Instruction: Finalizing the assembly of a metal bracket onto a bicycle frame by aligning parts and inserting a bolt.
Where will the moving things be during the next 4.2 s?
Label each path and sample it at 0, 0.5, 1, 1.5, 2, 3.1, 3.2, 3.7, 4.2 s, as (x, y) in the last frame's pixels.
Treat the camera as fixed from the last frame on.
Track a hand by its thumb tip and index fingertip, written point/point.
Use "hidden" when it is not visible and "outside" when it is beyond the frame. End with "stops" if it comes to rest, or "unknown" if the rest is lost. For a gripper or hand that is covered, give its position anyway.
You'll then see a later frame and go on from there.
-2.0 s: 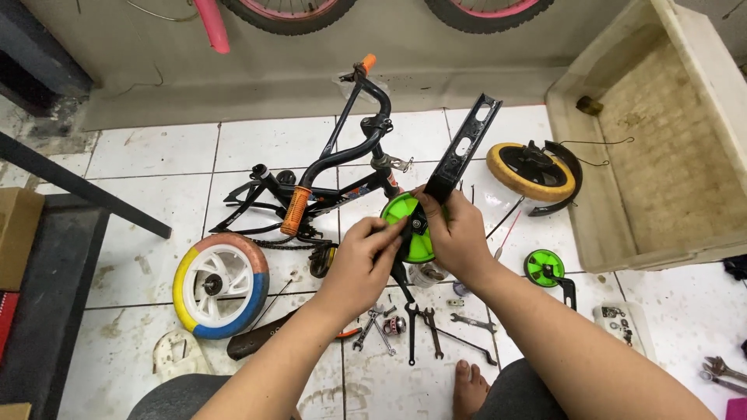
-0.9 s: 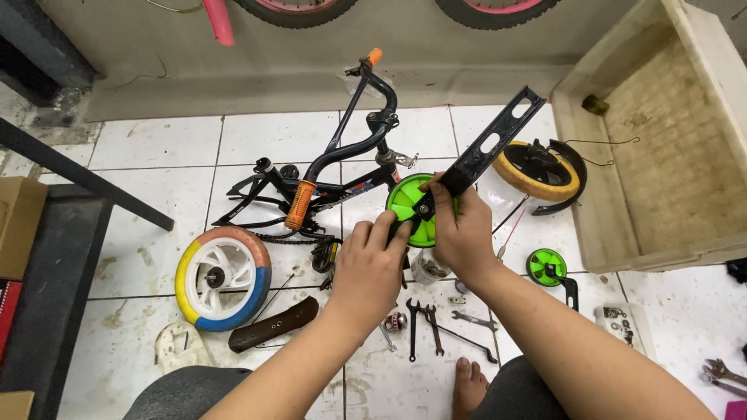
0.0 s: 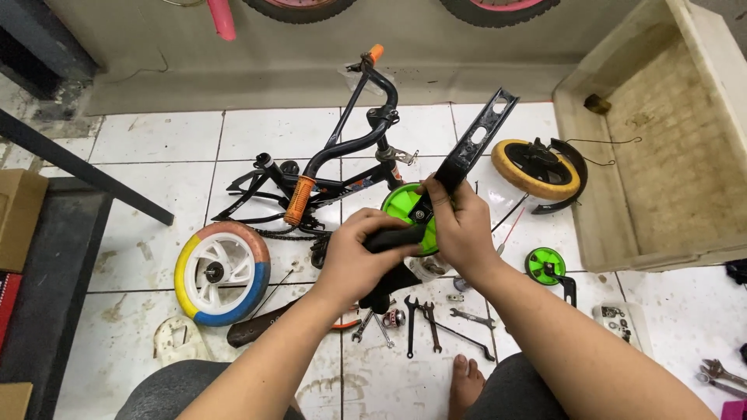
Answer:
green training wheel with black bracket: (421, 212) (414, 208) (406, 213) (404, 203) (403, 203) (401, 225) (398, 229) (392, 231) (399, 241)
black cloth rag: (390, 266) (401, 241) (394, 242) (388, 225) hidden (374, 266) (376, 237) (371, 278) (386, 279)
left hand: (413, 248)/(405, 228) (395, 244)/(401, 229) (401, 240)/(402, 232) (385, 256)/(390, 224) (378, 243)/(391, 221) (396, 218)/(392, 210) (396, 226)/(395, 221) (383, 223)/(367, 186) (385, 221)/(384, 217)
right hand: (435, 183)/(424, 190) (430, 183)/(424, 187) (419, 188)/(416, 198) (418, 183)/(413, 192) (419, 178)/(410, 182) (393, 185)/(384, 175) (390, 189)/(379, 176) (378, 197)/(367, 187) (380, 211)/(374, 198)

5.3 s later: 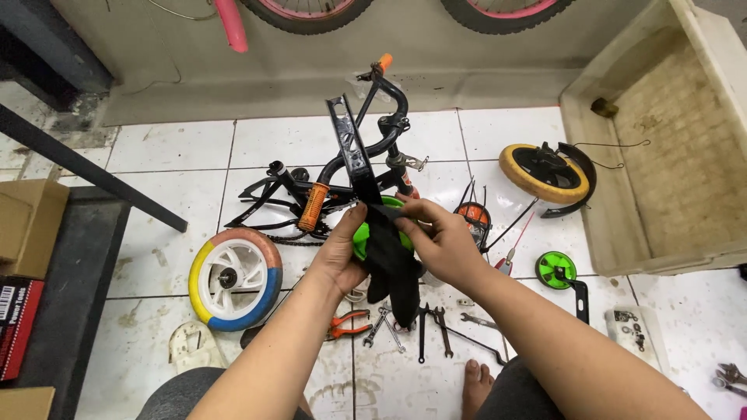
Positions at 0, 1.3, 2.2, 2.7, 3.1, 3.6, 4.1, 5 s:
green training wheel with black bracket: (373, 213) (381, 236) (387, 245) (379, 245) (382, 233) (376, 248) (376, 235) (373, 246)
black cloth rag: (392, 262) (405, 263) (397, 243) (394, 262) (403, 280) (409, 282) (403, 269) (397, 292)
left hand: (372, 200)/(382, 202) (382, 209)/(382, 207) (391, 215)/(387, 214) (385, 211)/(380, 217) (380, 204)/(377, 211) (378, 209)/(374, 219) (367, 205)/(365, 216) (366, 210)/(366, 221)
right hand: (397, 222)/(392, 211) (384, 237)/(378, 229) (393, 245)/(384, 240) (385, 242)/(380, 241) (398, 216)/(397, 206) (390, 242)/(377, 238) (388, 218)/(391, 210) (382, 242)/(372, 236)

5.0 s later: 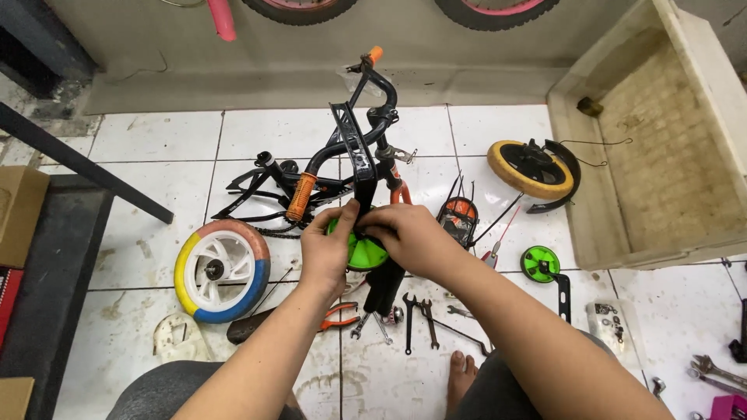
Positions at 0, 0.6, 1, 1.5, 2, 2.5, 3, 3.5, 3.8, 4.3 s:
green training wheel with black bracket: (361, 237) (376, 241) (374, 241) (367, 238) (370, 241) (372, 239) (379, 252) (381, 260) (385, 261) (393, 282)
black cloth rag: (384, 282) (419, 279) (424, 268) (411, 279) (435, 307) (393, 239) (418, 243) (434, 296) (410, 244) (438, 304)
left hand: (354, 201)/(354, 213) (388, 215)/(377, 208) (392, 210)/(383, 216) (385, 205)/(377, 211) (387, 211)/(376, 218) (391, 207)/(380, 212) (400, 235)/(389, 191) (401, 243)/(394, 201) (400, 242)/(397, 205) (413, 274)/(400, 207)
right hand: (370, 232)/(360, 227) (395, 226)/(382, 219) (404, 246)/(393, 240) (394, 253)/(384, 252) (397, 253)/(389, 252) (400, 239)/(395, 239) (416, 220)/(403, 215) (401, 258)/(398, 257) (410, 253)/(408, 252) (395, 271)/(397, 239)

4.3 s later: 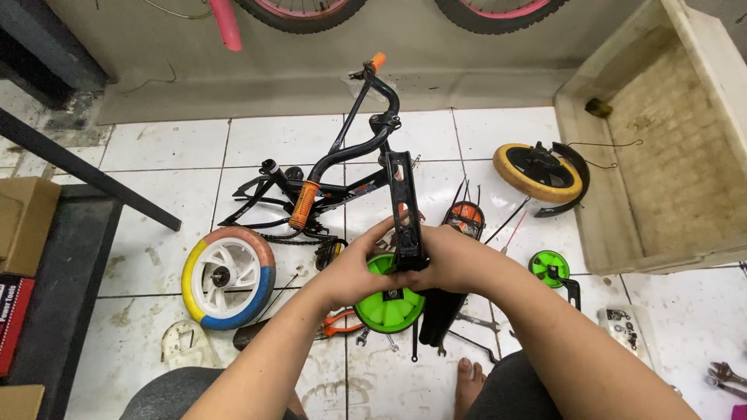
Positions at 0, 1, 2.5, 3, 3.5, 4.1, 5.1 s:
green training wheel with black bracket: (393, 289) (373, 254) (377, 283) (374, 276) (369, 274) (372, 280) (370, 286)
black cloth rag: (439, 310) (416, 287) (402, 270) (421, 282) (415, 281) (391, 267) (418, 296)
left hand: (412, 281)/(400, 213) (382, 234)/(373, 215) (384, 269)/(399, 227) (377, 257)/(392, 215) (377, 258)/(391, 211) (376, 270)/(386, 223) (382, 276)/(384, 210)
right hand: (395, 278)/(397, 245) (388, 255)/(387, 246) (397, 281)/(392, 253) (400, 261)/(392, 241) (395, 271)/(387, 266) (397, 280)/(390, 277) (387, 253)/(381, 224)

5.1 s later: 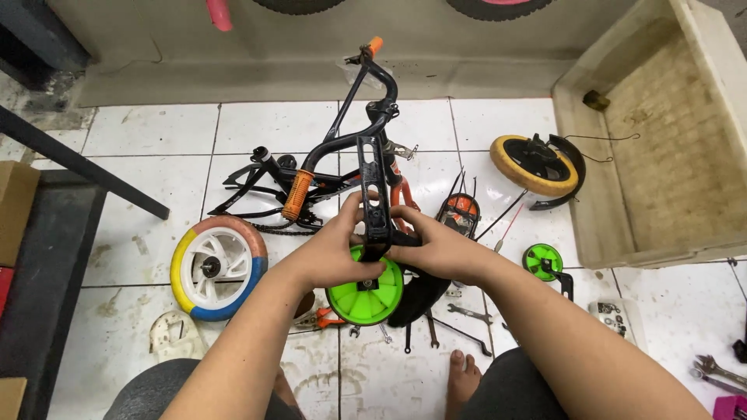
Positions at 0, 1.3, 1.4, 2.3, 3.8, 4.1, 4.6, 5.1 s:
green training wheel with black bracket: (368, 281) (358, 247) (358, 248) (355, 250) (364, 257) (358, 251) (356, 239) (359, 237)
black cloth rag: (417, 292) (424, 291) (421, 294) (426, 303) (385, 262) (418, 306) (374, 276) (377, 272)
left hand: (380, 272)/(383, 203) (359, 223)/(363, 210) (359, 223)/(364, 211) (355, 231)/(354, 237) (363, 237)/(366, 234) (359, 227)/(366, 216) (347, 222)/(345, 236) (355, 222)/(349, 238)
right hand: (385, 247)/(379, 217) (385, 252)/(374, 246) (393, 251)/(373, 242) (388, 264)/(372, 249) (383, 270)/(387, 259) (383, 251)/(382, 248) (371, 277)/(364, 265) (376, 277)/(369, 263)

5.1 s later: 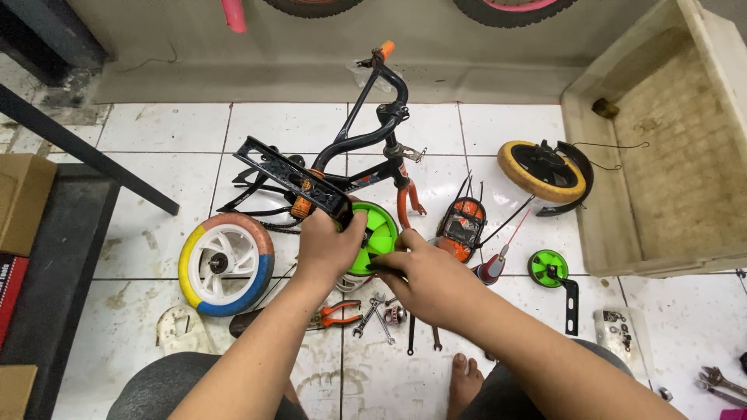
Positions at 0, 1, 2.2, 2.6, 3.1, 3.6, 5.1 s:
green training wheel with black bracket: (365, 236) (367, 233) (366, 246) (362, 251) (362, 249) (360, 256) (359, 248)
black cloth rag: (383, 271) (407, 286) (437, 304) (400, 297) (377, 229) (407, 298) (402, 287)
left hand: (362, 220)/(355, 236) (381, 199)/(356, 200) (360, 227)/(353, 244) (372, 212)/(364, 227) (373, 214)/(365, 232) (373, 216)/(365, 231) (366, 201)/(364, 236)
right hand: (382, 276)/(375, 262) (389, 223)/(393, 202) (393, 256)/(389, 252) (382, 252)/(373, 242) (382, 246)/(374, 241) (378, 247)/(372, 248) (380, 255)/(374, 252)

